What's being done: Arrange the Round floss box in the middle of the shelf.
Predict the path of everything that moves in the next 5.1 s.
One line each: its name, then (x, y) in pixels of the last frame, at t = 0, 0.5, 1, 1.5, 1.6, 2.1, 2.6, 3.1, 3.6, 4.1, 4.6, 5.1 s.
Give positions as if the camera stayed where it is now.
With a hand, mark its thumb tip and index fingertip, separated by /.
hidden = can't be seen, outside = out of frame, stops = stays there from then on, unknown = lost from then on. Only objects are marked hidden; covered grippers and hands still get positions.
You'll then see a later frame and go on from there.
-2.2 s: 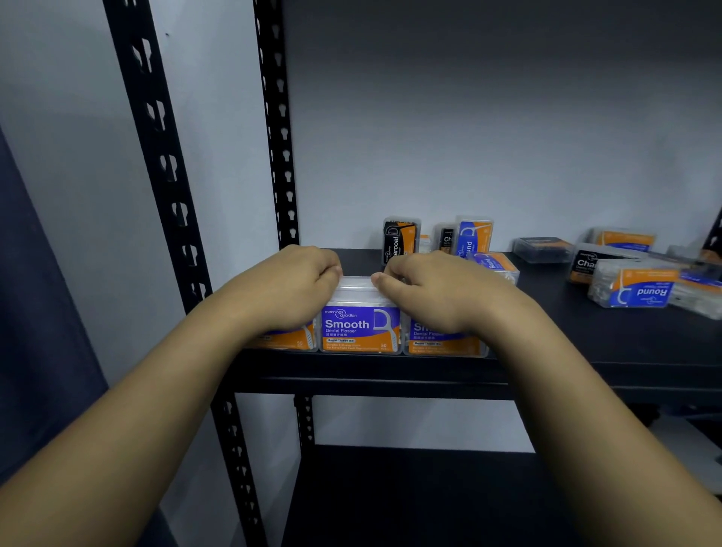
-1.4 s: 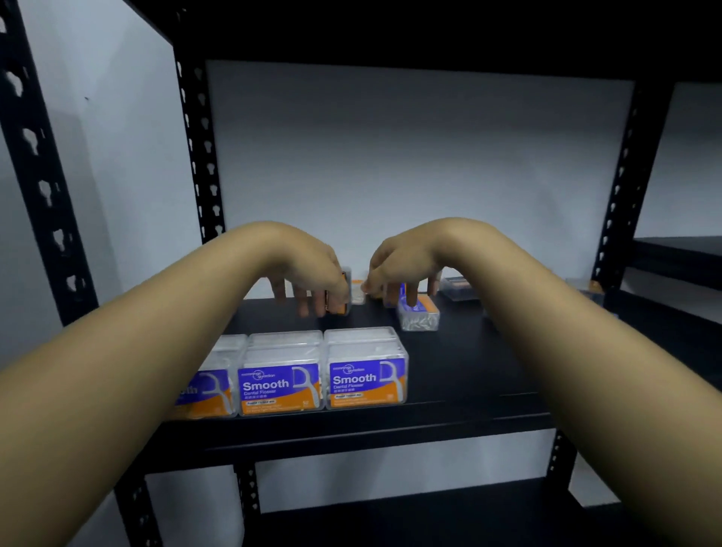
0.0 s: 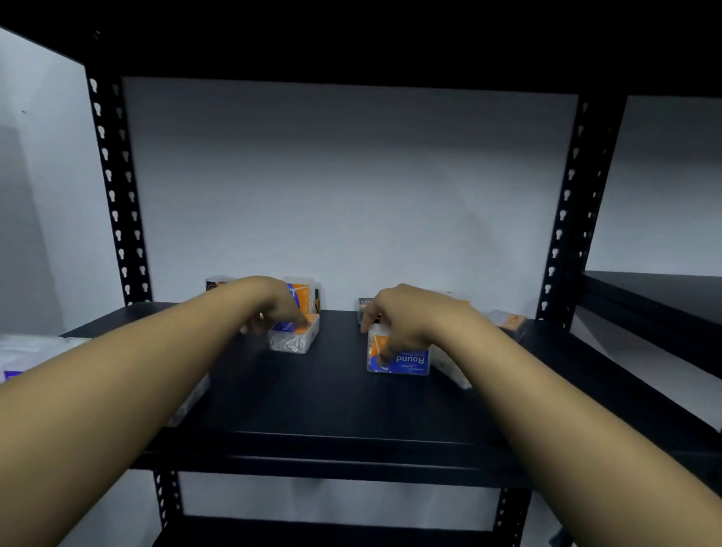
blue and orange Round floss box: (294, 334) (316, 334) (306, 352) (287, 368) (279, 373) (278, 375) (275, 377) stops
blue and orange Round floss box: (398, 353) (369, 344) (369, 365) (357, 373) (350, 377) (343, 378) (345, 377) stops
blue and orange Round floss box: (451, 368) (451, 368) (451, 368) (451, 368) (451, 368) (451, 368) (451, 368) (451, 368) (451, 368) (451, 368) (456, 360) (482, 356)
left hand: (309, 329)/(273, 321) (315, 345)/(305, 319) (279, 350)/(308, 320) (288, 373)/(294, 343) (282, 379)/(290, 346) (275, 378)/(302, 334) (288, 386)/(300, 337) (292, 383)/(304, 345) (305, 364)/(307, 324) (360, 319)/(359, 299) (406, 326)/(413, 296) (454, 296)/(448, 293)
right hand: (378, 360)/(362, 326) (368, 339)/(367, 298) (381, 371)/(371, 345) (358, 378)/(343, 346) (347, 384)/(337, 351) (332, 385)/(323, 346) (331, 388)/(326, 344) (335, 394)/(330, 351) (347, 349)/(337, 321) (391, 314)/(405, 317) (432, 357)/(471, 357) (466, 369)/(451, 327)

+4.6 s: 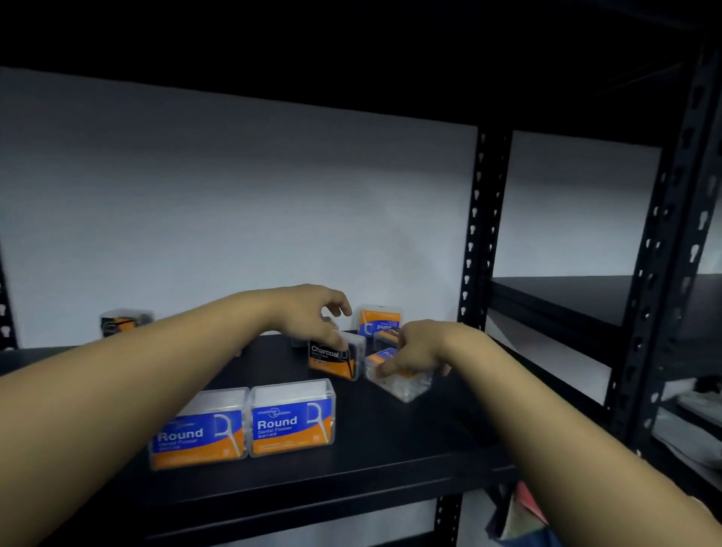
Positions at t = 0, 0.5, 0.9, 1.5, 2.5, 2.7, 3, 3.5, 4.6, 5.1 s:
blue and orange Round floss box: (397, 374) (419, 367) (425, 370) (427, 367) (440, 355) (426, 345) (393, 348) (375, 399) (372, 411) (372, 411)
blue and orange Round floss box: (380, 323) (380, 323) (381, 323) (388, 314) (367, 312) (359, 307) (323, 323) (252, 356) (203, 377) (222, 374)
left hand: (347, 346)/(350, 315) (389, 311)/(383, 308) (390, 317)/(410, 302) (387, 314)/(398, 294) (377, 312)/(382, 287) (367, 308)/(370, 293) (333, 326)/(338, 307) (259, 358)/(277, 335) (203, 389)/(223, 364) (218, 387)/(237, 360)
right hand: (374, 374)/(410, 369) (407, 382)/(390, 342) (414, 378)/(399, 349) (413, 376)/(398, 346) (427, 355)/(403, 335) (414, 346)/(389, 322) (384, 356)/(365, 332) (365, 412)/(347, 391) (270, 383)/(257, 358) (234, 418)/(231, 389)

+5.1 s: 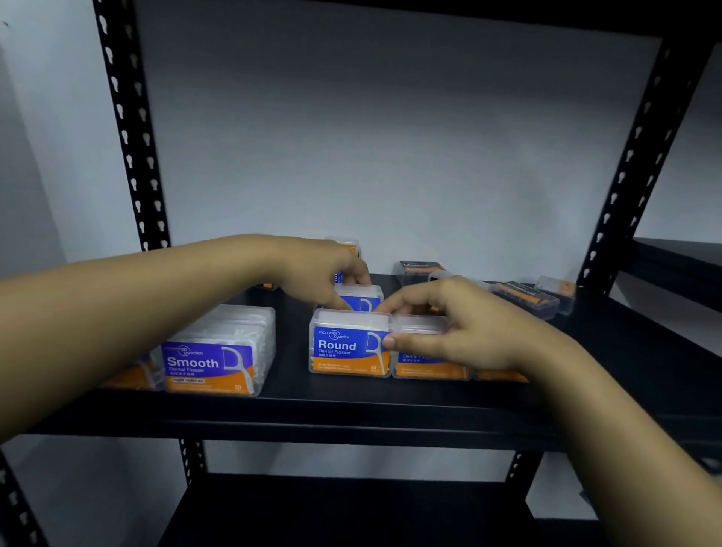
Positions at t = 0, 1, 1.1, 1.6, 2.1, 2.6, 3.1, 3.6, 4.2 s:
blue and orange Round floss box: (345, 250) (345, 250) (345, 250) (339, 263) (340, 268) (345, 268) (358, 277) (360, 277) (367, 278)
blue and orange Round floss box: (296, 266) (296, 266) (296, 266) (296, 266) (296, 266) (298, 268) (295, 275) (299, 275) (309, 277)
left hand: (354, 312)/(367, 290) (292, 244)/(292, 231) (289, 244)/(287, 233) (273, 245)/(285, 224) (309, 247)/(284, 247) (307, 272)/(283, 255) (308, 269)/(301, 248) (319, 267)/(294, 261) (328, 284)/(327, 260)
right hand: (387, 340)/(377, 314) (363, 251)/(366, 239) (353, 251)/(359, 242) (344, 250)/(347, 235) (340, 257)/(349, 237) (346, 257)/(340, 235) (371, 283)/(376, 268) (361, 284)/(364, 269) (373, 285)/(376, 269)

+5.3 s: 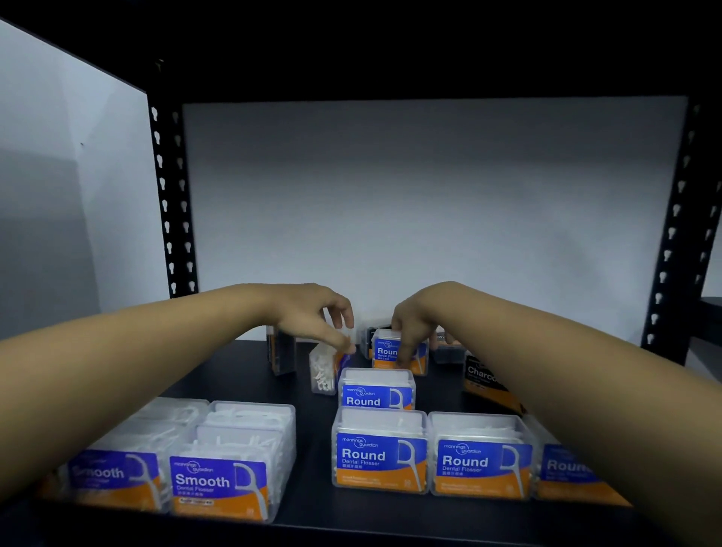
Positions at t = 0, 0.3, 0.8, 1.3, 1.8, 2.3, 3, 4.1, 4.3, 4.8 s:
blue and orange Round floss box: (380, 451) (380, 451) (380, 451) (380, 451) (380, 451) (380, 451) (380, 451) (381, 461) (382, 465) (381, 467)
blue and orange Round floss box: (399, 352) (400, 353) (407, 342) (465, 310) (563, 358) (546, 391) (545, 403) hidden hidden hidden
blue and orange Round floss box: (331, 364) (327, 367) (338, 343) (395, 301) (464, 344) (461, 383) (459, 396) (461, 398) (461, 400) (465, 405)
left hand: (354, 351)/(352, 330) (354, 363)/(348, 339) (349, 327)/(342, 316) (379, 294)/(384, 287) (445, 339)/(450, 325) (444, 380)/(450, 365) (452, 374)/(451, 353) (463, 381)/(436, 396) (464, 386)/(433, 407) (464, 384)/(432, 416)
right hand: (401, 368)/(407, 347) (400, 358)/(403, 341) (405, 353)/(407, 329) (461, 318)/(459, 297) (564, 365)/(537, 338) (548, 397)/(529, 378) (519, 385)/(504, 356) (481, 399)/(477, 379) (478, 396)/(482, 399) (479, 383)/(479, 398)

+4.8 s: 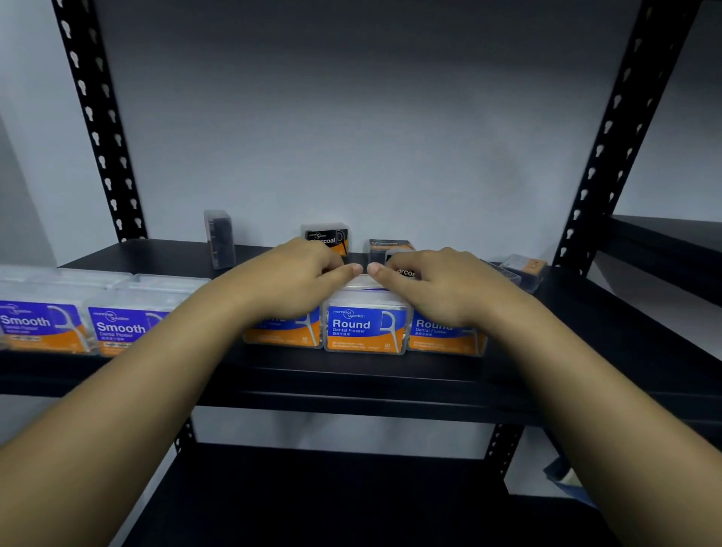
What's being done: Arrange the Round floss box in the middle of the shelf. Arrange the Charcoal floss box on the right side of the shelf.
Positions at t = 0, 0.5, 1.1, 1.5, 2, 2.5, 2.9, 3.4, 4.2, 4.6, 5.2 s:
blue and orange Round floss box: (282, 325) (273, 327) (264, 333) (254, 338) (254, 340) (252, 342) (250, 343) (251, 342) (248, 334) stops
blue and orange Round floss box: (365, 324) (357, 325) (349, 330) (342, 337) stops
blue and orange Round floss box: (447, 330) (441, 336) (436, 342) (432, 351) (430, 351) (431, 352) (432, 353) (435, 352) (435, 344) stops
blue and orange Round floss box: (364, 283) (357, 285) (351, 289) (347, 293) (348, 294) stops
left hand: (363, 264)/(337, 293) (346, 247)/(340, 285) (341, 258)/(311, 293) (332, 265)/(317, 295) (336, 266)/(322, 295) (336, 261)/(312, 294) (338, 264)/(312, 300) (337, 269)/(321, 298) (336, 237)/(321, 242) (346, 245)/(330, 250) (264, 225)/(259, 210)
right hand: (371, 261)/(382, 281) (349, 316)/(382, 294) (338, 319)/(367, 294) (332, 326)/(366, 299) (326, 329)/(359, 303) (326, 330)/(359, 301) (328, 332)/(363, 307) (329, 334)/(361, 304) (379, 238)/(401, 234) (403, 242)/(425, 245) (392, 277)/(395, 254)

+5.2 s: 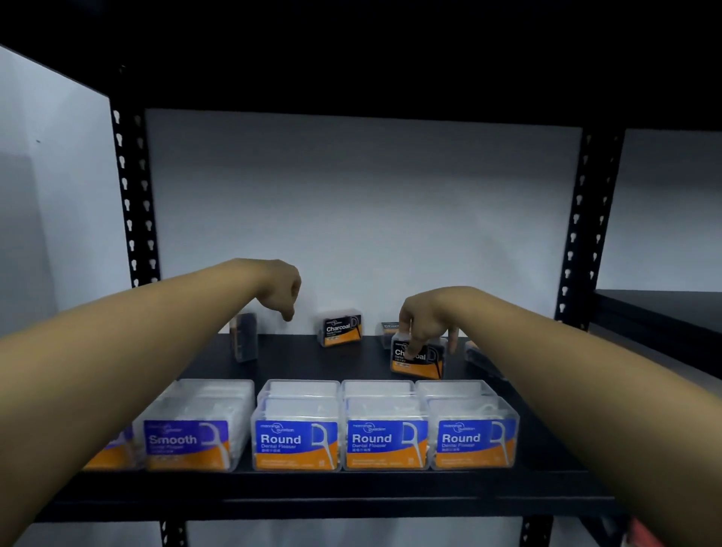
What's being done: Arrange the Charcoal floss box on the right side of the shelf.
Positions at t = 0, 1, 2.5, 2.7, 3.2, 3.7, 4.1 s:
black and orange Charcoal floss box: (244, 337) (296, 331) (348, 312) (391, 303) (515, 309) (615, 380) (608, 422)
black and orange Charcoal floss box: (417, 358) (411, 355) (439, 340) (483, 327) (653, 330) outside outside
left hand: (290, 319)/(284, 305) (311, 339)/(318, 308) (355, 326)/(348, 303) (390, 312)/(384, 294) (488, 314)/(480, 295) (568, 383)/(556, 359) (571, 435)/(554, 405)
right hand: (412, 363)/(411, 339) (410, 370)/(404, 355) (424, 356)/(420, 331) (445, 339)/(440, 314) (546, 332)/(536, 312) (610, 391)/(576, 355) (610, 416)/(573, 389)

